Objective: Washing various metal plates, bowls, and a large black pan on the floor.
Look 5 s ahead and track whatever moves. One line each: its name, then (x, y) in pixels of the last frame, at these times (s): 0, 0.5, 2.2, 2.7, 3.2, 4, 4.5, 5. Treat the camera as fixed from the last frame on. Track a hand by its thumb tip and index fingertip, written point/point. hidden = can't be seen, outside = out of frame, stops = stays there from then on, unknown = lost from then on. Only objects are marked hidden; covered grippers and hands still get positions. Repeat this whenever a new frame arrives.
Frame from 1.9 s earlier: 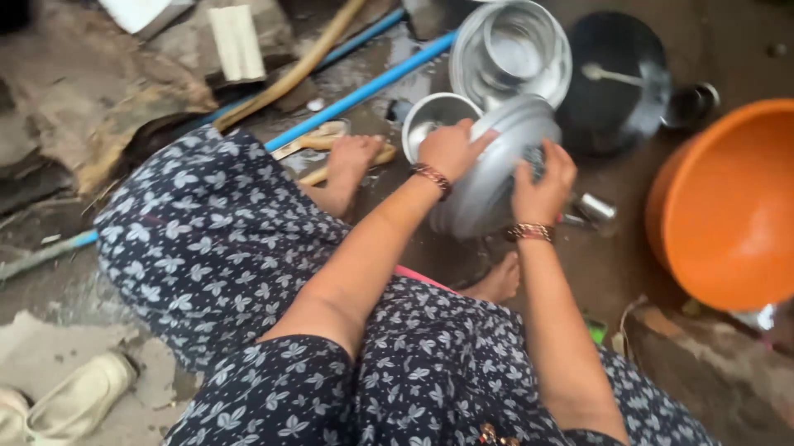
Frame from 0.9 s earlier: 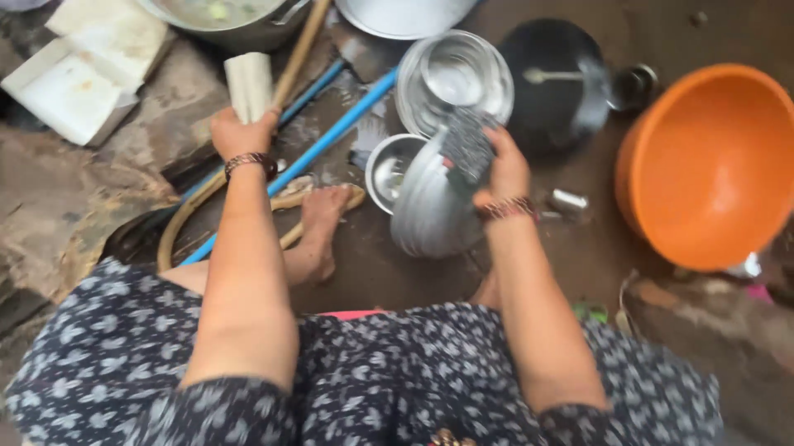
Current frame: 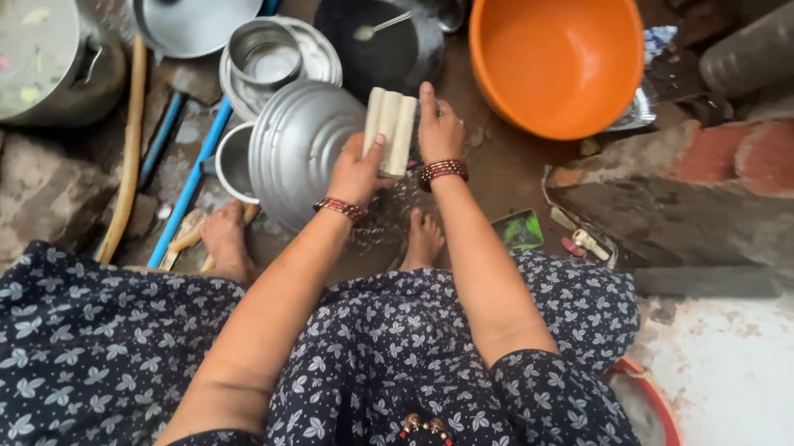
large domed aluminium lid: (308, 151) (308, 151) (308, 151) (340, 154) (364, 161) (378, 154) (343, 214) (371, 174)
steel wool scrubber: (388, 106) (399, 96) (615, 25) (372, 123) (367, 117) (359, 106) (351, 151) (357, 149)
left hand: (384, 139)/(386, 138) (377, 126)/(391, 116) (306, 83)/(320, 84) (298, 144)/(287, 144) (348, 139)/(343, 150) (369, 187)/(361, 159) (343, 176)/(330, 161) (338, 151)/(338, 163)
right hand: (422, 89)/(423, 107) (377, 160)/(396, 90) (555, 28)/(559, 20) (388, 80)/(368, 99) (378, 125)/(375, 113) (357, 141)/(355, 111) (360, 162)/(364, 149) (363, 162)/(365, 137)

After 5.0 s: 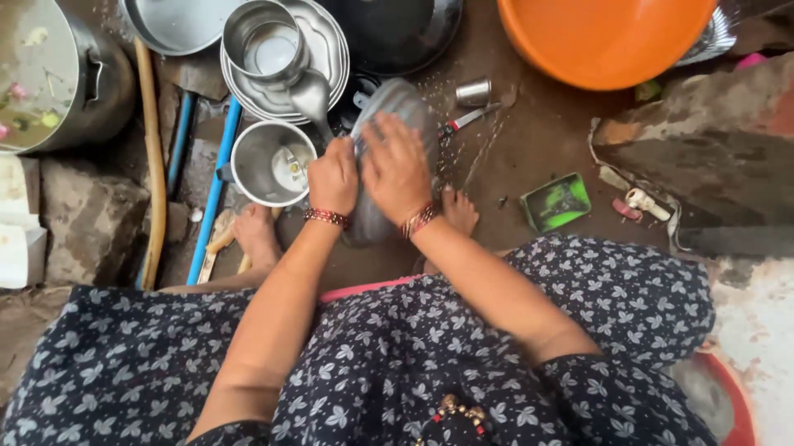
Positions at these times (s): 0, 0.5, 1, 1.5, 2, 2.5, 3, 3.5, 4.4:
large domed aluminium lid: (387, 159) (369, 147) (368, 156) (368, 190) (379, 181) (365, 204) (387, 147) (364, 183) (380, 190)
steel wool scrubber: (368, 134) (379, 167) (397, 132) (391, 139) (385, 147) (378, 155) (370, 131) (348, 145) hidden
left hand: (348, 138)/(350, 149) (333, 120)/(319, 136) (337, 133)/(322, 152) (318, 140)/(318, 149) (338, 133)/(344, 157) (336, 123)/(340, 158) (337, 128)/(343, 153) (323, 128)/(323, 144) (336, 150)/(334, 169)
right hand: (376, 148)/(375, 118) (369, 187)/(380, 152) (400, 133)/(415, 120) (362, 160)/(365, 149) (375, 153)/(385, 112) (365, 176)/(377, 128) (370, 157)/(371, 116) (350, 167)/(346, 140) (415, 131)/(430, 130)

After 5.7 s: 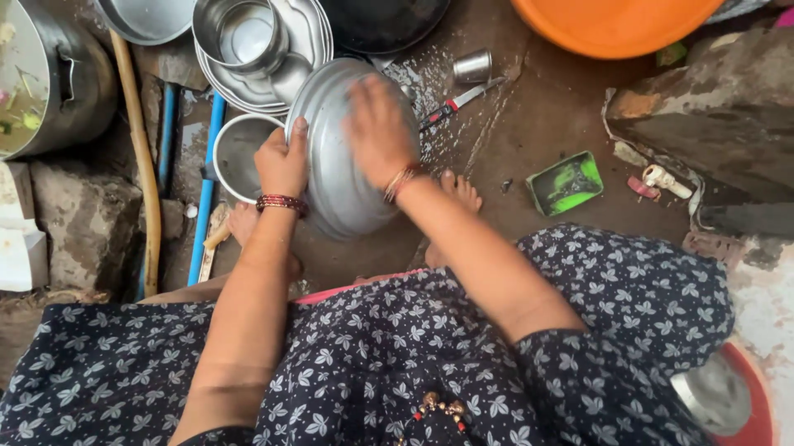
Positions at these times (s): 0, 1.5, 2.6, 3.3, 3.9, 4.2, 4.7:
large domed aluminium lid: (350, 149) (347, 143) (366, 162) (379, 165) stops
steel wool scrubber: hidden hidden (500, 86) (435, 91) (417, 94) (445, 95) (475, 58)
knife with red and black handle: (457, 103) (457, 103) (497, 51) (450, 113) (445, 116) (412, 140) (379, 131)
left hand: (304, 120)/(293, 151) (321, 121)/(301, 146) (376, 239)/(380, 216) (407, 126)/(386, 134) (376, 139)/(394, 109) (360, 162)/(362, 132) (342, 178)/(351, 148)
right hand: (352, 112)/(368, 78) (432, 139)/(441, 144) (486, 78)/(498, 80) (434, 73)/(436, 79) (426, 78)/(434, 93) (450, 83)/(462, 100) (469, 56)/(471, 63)

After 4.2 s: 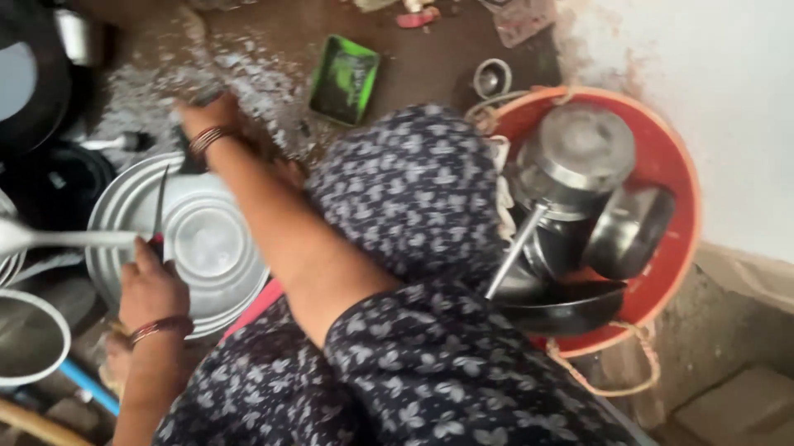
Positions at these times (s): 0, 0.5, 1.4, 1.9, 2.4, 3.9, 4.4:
steel wool scrubber: (196, 109) (184, 48) (92, 173) hidden hidden hidden (67, 333)
knife with red and black handle: (159, 223) (160, 217) (204, 320) stops
small steel cup: (77, 37) (77, 37) (104, 218) (154, 235) (197, 250) hidden hidden
small round black plastic lid: (62, 183) (62, 183) (62, 183) (62, 183) (62, 183) (144, 199) (101, 282)
left hand: (169, 259)/(141, 233) (185, 272)/(167, 238) (97, 213)/(67, 210) (143, 270)/(154, 261) (164, 256)/(178, 248) (86, 232)/(88, 206) (16, 358)/(5, 306)
right hand: (184, 97)/(220, 96) (175, 53)/(187, 54) (93, 184)/(80, 153) (128, 310)/(92, 286) (193, 294)/(141, 300) (127, 231)/(147, 207) (127, 370)/(75, 336)

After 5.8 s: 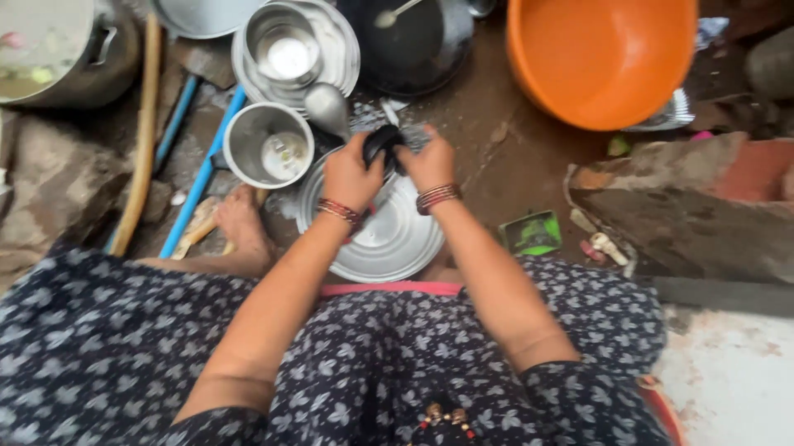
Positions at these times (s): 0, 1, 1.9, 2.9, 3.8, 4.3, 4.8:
steel wool scrubber: (417, 139) hidden (418, 132) (430, 132) (422, 129) (415, 107) (385, 93)
small round black plastic lid: (383, 147) (376, 174) (364, 191) (338, 170) stops
small steel spoon: (391, 114) (391, 114) hidden (417, 130) (399, 179) stops
black-handled steel scoop: hidden hidden hidden hidden (440, 115) (419, 90) (388, 103)
left hand: (377, 158)/(377, 137) (375, 161)/(345, 137) (383, 157)/(388, 146) (405, 126)/(400, 132) (381, 137)/(377, 140) (402, 120)/(399, 122) (387, 108)/(384, 117)
right hand: (395, 148)/(407, 135) (396, 149)/(377, 150) (413, 146)/(427, 127) (419, 122)/(426, 132) (419, 121)/(431, 116) (419, 88)/(416, 97) (402, 103)/(381, 87)

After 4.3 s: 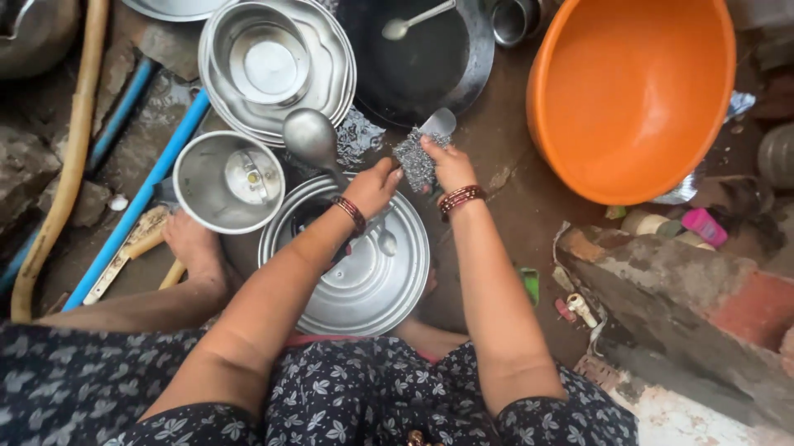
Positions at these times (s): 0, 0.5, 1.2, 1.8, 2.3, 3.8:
steel wool scrubber: (416, 159) (383, 152) (399, 142) (421, 143) (453, 149) (433, 165)
black-handled steel scoop: (423, 136) (385, 154) (390, 135) (390, 159) (361, 224) (378, 244)
left hand: (397, 170)/(393, 167) (382, 164)/(377, 168) (375, 156)/(373, 158) (380, 178)/(378, 182) (343, 231)/(333, 221) (364, 240)/(353, 233)
right hand: (424, 138)/(419, 144) (403, 166)/(378, 147) (401, 120)/(398, 123) (420, 126)/(420, 136) (451, 137)/(455, 140) (429, 155)/(435, 156)

